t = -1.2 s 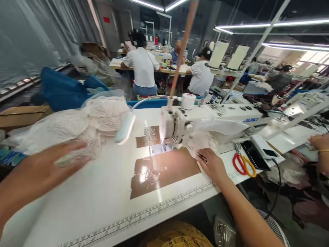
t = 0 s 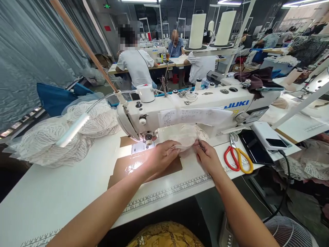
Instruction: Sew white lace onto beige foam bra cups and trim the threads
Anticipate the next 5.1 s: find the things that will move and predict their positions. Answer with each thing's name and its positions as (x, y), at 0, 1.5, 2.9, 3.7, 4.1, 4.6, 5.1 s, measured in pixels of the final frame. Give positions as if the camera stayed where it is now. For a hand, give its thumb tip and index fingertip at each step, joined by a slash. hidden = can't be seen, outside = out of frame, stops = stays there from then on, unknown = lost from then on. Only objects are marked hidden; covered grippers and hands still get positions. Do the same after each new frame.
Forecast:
beige foam bra cup with white lace: (177, 139) (70, 201) (68, 194) stops
beige foam bra cup with white lace: (191, 137) (157, 171) (118, 197) (119, 194) stops
small black thread snips: (202, 145) (160, 186) (139, 170) (138, 169) (137, 169) (135, 172) (134, 171)
left hand: (179, 151)/(182, 149) (73, 190)/(78, 170) (124, 168)/(132, 173) (125, 167)/(134, 169) stops
right hand: (198, 146)/(194, 145) (147, 200)/(150, 198) (137, 173)/(136, 162) (140, 171)/(135, 163) (139, 171)/(135, 163) (142, 172)/(131, 166) (140, 172)/(131, 167)

